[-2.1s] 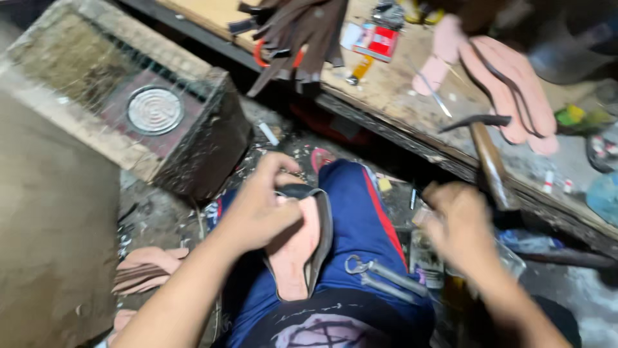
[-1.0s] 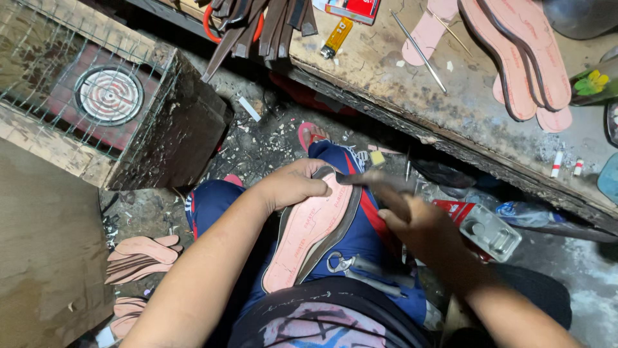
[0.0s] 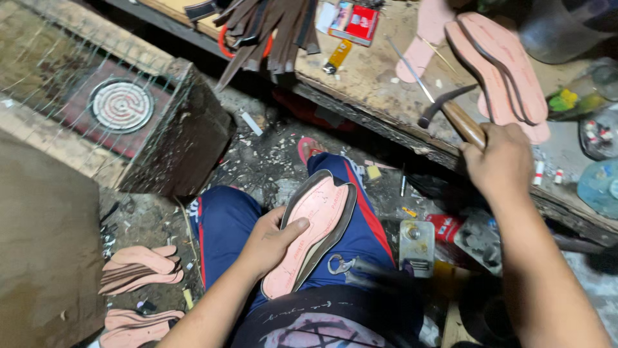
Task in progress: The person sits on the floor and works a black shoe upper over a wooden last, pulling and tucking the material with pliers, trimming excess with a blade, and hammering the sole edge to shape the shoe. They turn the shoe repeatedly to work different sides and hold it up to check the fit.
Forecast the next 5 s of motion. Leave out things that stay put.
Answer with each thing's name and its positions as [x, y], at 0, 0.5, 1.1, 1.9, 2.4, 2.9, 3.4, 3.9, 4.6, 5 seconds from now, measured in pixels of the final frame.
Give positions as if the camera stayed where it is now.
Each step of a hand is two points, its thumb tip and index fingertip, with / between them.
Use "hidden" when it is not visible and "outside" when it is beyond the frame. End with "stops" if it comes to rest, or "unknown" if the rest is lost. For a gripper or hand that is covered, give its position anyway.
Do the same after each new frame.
black shoe upper on wooden last: [309, 232] [285, 173] [265, 192] [296, 225] [289, 231] [296, 237] [295, 223] [283, 227] [284, 249] [278, 237]
grey-handled metal pliers: [357, 268] [357, 268] [357, 268] [357, 268] [357, 268] [357, 268] [357, 268] [366, 245] [352, 252] [336, 232]
left hand: [307, 222]/[309, 212] [245, 149]/[270, 126] [240, 173]/[277, 167] [262, 210]/[271, 184] [245, 200]/[253, 202] [254, 204]/[285, 194] [310, 194]/[294, 163] [321, 226]/[304, 200] [321, 260]/[322, 245] [311, 243]/[307, 216]
right hand: [463, 146]/[482, 131] [330, 215]/[325, 199] [311, 241]/[305, 230] [333, 186]/[323, 184] [319, 188]/[317, 185] [316, 194]/[303, 188] [339, 221]/[335, 204] [350, 256]/[363, 247] [352, 271]/[359, 247] [331, 243]/[344, 225]

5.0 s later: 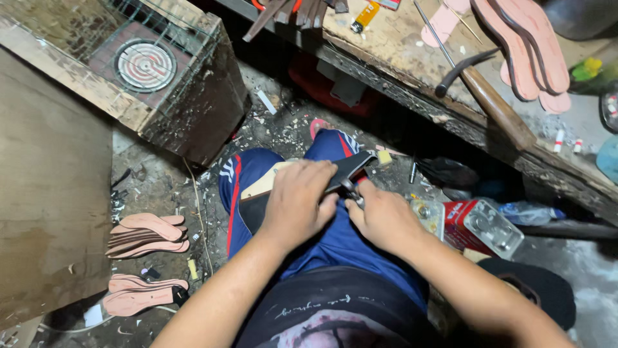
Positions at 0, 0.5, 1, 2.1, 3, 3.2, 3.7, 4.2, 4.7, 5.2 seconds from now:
black shoe upper on wooden last: [301, 190] [307, 168] [310, 184] [322, 158] [310, 142] [311, 154] [305, 157] [274, 158] [282, 161] [282, 162]
grey-handled metal pliers: [355, 196] [341, 187] [347, 196] [379, 177] [398, 171] [368, 223] [328, 190] [264, 195] [284, 206] [271, 194]
left hand: [333, 200]/[331, 171] [319, 174]/[320, 145] [319, 175]/[331, 156] [328, 172]/[323, 135] [316, 162]/[308, 127] [315, 182]/[307, 150] [295, 178]/[280, 153] [240, 201]/[229, 172] [249, 209]/[261, 175] [243, 192]/[250, 165]
right hand: [349, 207]/[363, 192] [346, 202]/[354, 187] [349, 211]/[361, 198] [360, 194]/[372, 176] [370, 179]/[369, 155] [359, 222]/[336, 202] [313, 198]/[324, 193] [268, 206]/[271, 187] [296, 223]/[287, 185] [278, 204]/[285, 193]

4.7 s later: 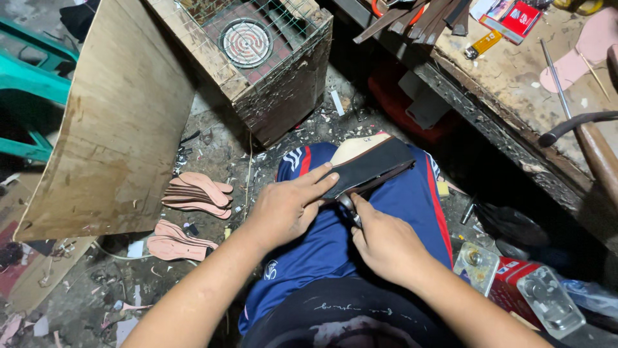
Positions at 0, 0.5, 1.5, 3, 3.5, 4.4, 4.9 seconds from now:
black shoe upper on wooden last: [359, 169] [357, 169] [360, 162] [319, 193] [293, 177] [284, 156] [324, 177]
grey-handled metal pliers: [352, 213] [342, 197] [356, 196] [388, 206] [371, 207] [376, 202] [364, 197]
left hand: [314, 204]/[335, 177] [313, 187]/[325, 164] [330, 174]/[333, 157] [269, 146]/[281, 142] [271, 171]/[297, 163] [267, 145]/[283, 139] [309, 198]/[280, 169]
right hand: [354, 232]/[353, 193] [339, 208]/[349, 200] [358, 209]/[357, 185] [368, 230]/[361, 208] [358, 221]/[352, 212] [352, 218]/[356, 197] [344, 200]/[339, 190]

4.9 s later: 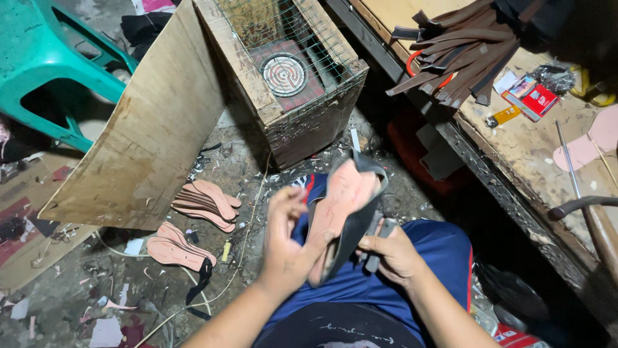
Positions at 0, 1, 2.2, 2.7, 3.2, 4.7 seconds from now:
black shoe upper on wooden last: [344, 215] [384, 222] [398, 224] [385, 243] [395, 223] [393, 231]
grey-handled metal pliers: [377, 240] [491, 242] [455, 277] [449, 276] [447, 240] [432, 256]
left hand: [329, 233]/[306, 200] [397, 245]/[424, 212] [418, 241]/[439, 214] [417, 261]/[448, 240] [435, 235]/[436, 215] [431, 246]/[437, 222]
right hand: [357, 240]/[354, 229] [464, 243]/[474, 233] [440, 253]/[429, 253] [440, 287]/[454, 282] [432, 243]/[433, 237] [426, 277]/[438, 270]

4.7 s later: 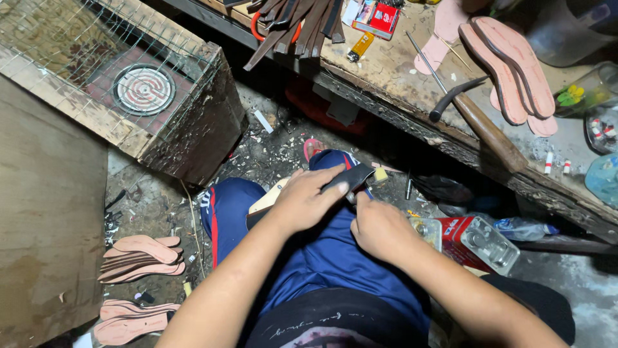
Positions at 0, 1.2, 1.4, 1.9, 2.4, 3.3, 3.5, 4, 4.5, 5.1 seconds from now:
grey-handled metal pliers: [355, 197] [360, 200] [371, 202] [365, 197] [378, 198] [363, 200] [376, 201] [368, 199] stops
left hand: [344, 192]/[342, 167] [352, 188]/[349, 170] [352, 197]/[347, 171] [347, 190]/[348, 165] [355, 193]/[350, 175] [358, 187]/[351, 176] [360, 194]/[351, 180] [361, 190]/[355, 180] stops
right hand: [357, 219]/[365, 207] [359, 222]/[363, 203] [375, 216]/[376, 192] [357, 208]/[365, 192] [378, 212]/[380, 198] [365, 217]/[373, 205] [377, 215]/[381, 200] [376, 213]/[380, 204] [373, 219]/[379, 211] [376, 215]/[380, 211]

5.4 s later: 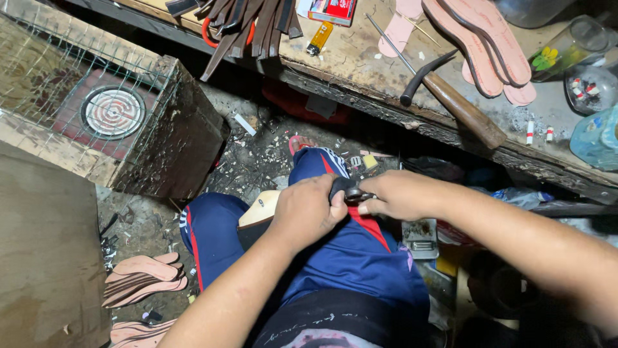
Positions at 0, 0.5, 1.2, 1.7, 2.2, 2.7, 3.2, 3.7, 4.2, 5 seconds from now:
black shoe upper on wooden last: [295, 210] [295, 207] [296, 207] [298, 208] [298, 201] [296, 211] [291, 216] [294, 217] [292, 219] [216, 195]
wooden-handled hammer: [453, 101] [453, 101] [453, 101] [453, 101] [453, 101] [446, 95] [360, 163] [334, 146] [308, 185] [427, 80]
grey-handled metal pliers: [361, 196] [356, 199] [354, 202] [368, 213] [334, 233] [349, 262] stops
left hand: [342, 196]/[333, 186] [342, 191]/[334, 180] [339, 194]/[334, 180] [338, 200]/[336, 184] [338, 186]/[333, 177] [298, 165]/[302, 153] [267, 148]/[298, 154] [272, 151]/[301, 149] [254, 141]/[298, 147] [211, 176]/[204, 144]
right hand: [363, 213]/[366, 201] [357, 209]/[357, 194] [354, 212]/[364, 200] [352, 230]/[365, 227] [324, 249]/[339, 243] [437, 129]/[458, 103] [361, 193]/[369, 174] [330, 181]/[340, 170] [318, 206]/[332, 183] [427, 108]/[444, 80]

